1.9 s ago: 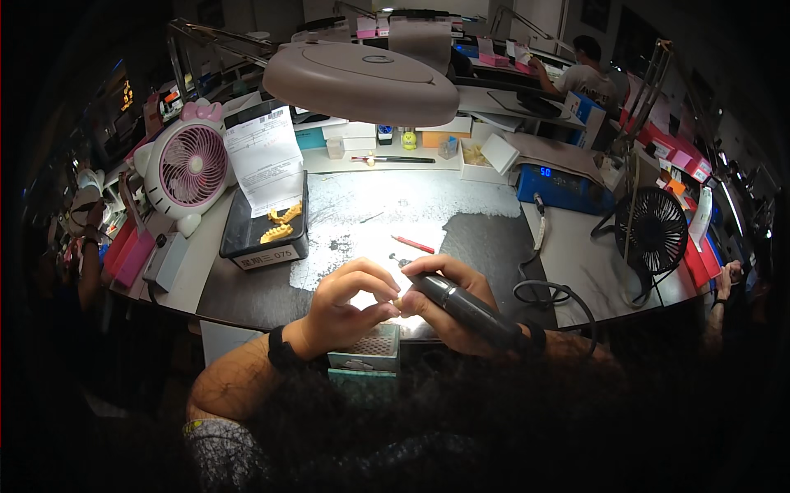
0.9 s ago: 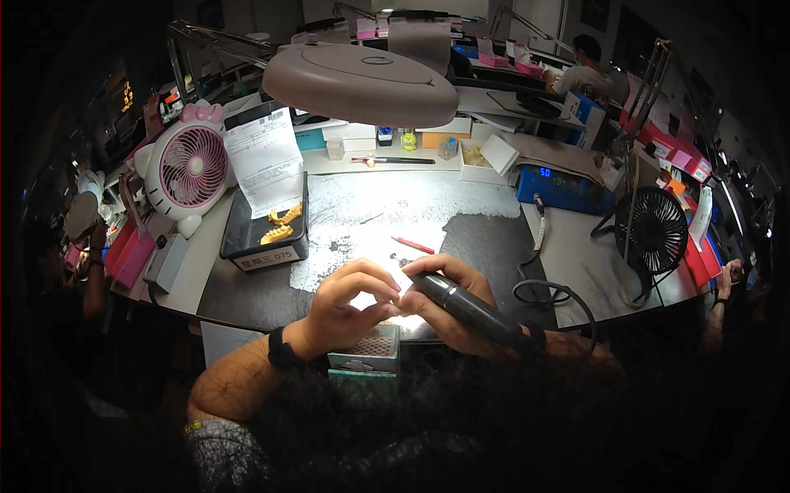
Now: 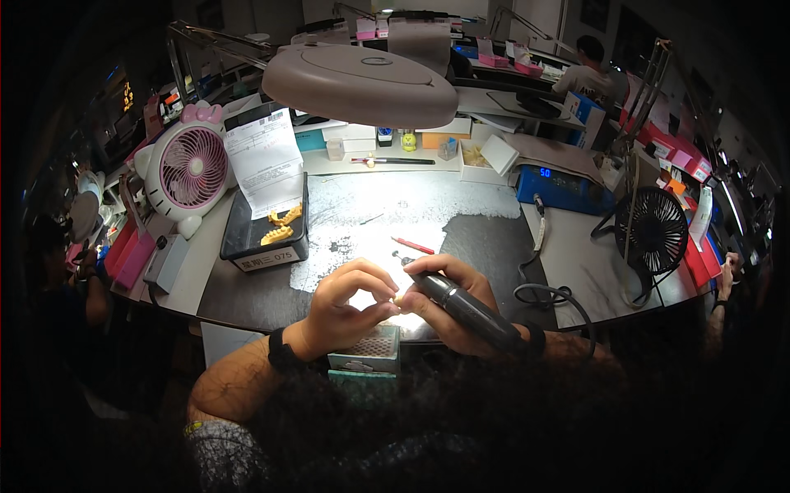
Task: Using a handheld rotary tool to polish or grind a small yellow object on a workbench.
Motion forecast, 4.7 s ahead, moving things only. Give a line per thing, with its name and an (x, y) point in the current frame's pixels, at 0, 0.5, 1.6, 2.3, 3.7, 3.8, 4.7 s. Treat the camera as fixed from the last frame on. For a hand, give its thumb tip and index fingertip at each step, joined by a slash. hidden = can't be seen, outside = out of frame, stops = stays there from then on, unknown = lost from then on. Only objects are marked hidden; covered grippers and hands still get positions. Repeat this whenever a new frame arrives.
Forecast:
dark gray handheld rotary tool: (465, 309) (465, 307) (442, 290) (490, 278) (487, 293) stops
small yellowish dental crown: (397, 301) (399, 296) (395, 282) stops
left hand: (398, 307)/(389, 296) (397, 302)/(395, 290) (391, 291)/(394, 283) (389, 285)/(395, 280) unknown
right hand: (407, 301)/(408, 271) (407, 299)/(412, 267) (431, 273)/(427, 252) (453, 267)/(427, 244) (430, 281)/(416, 265) (430, 281)/(417, 265) (429, 284)/(422, 269)

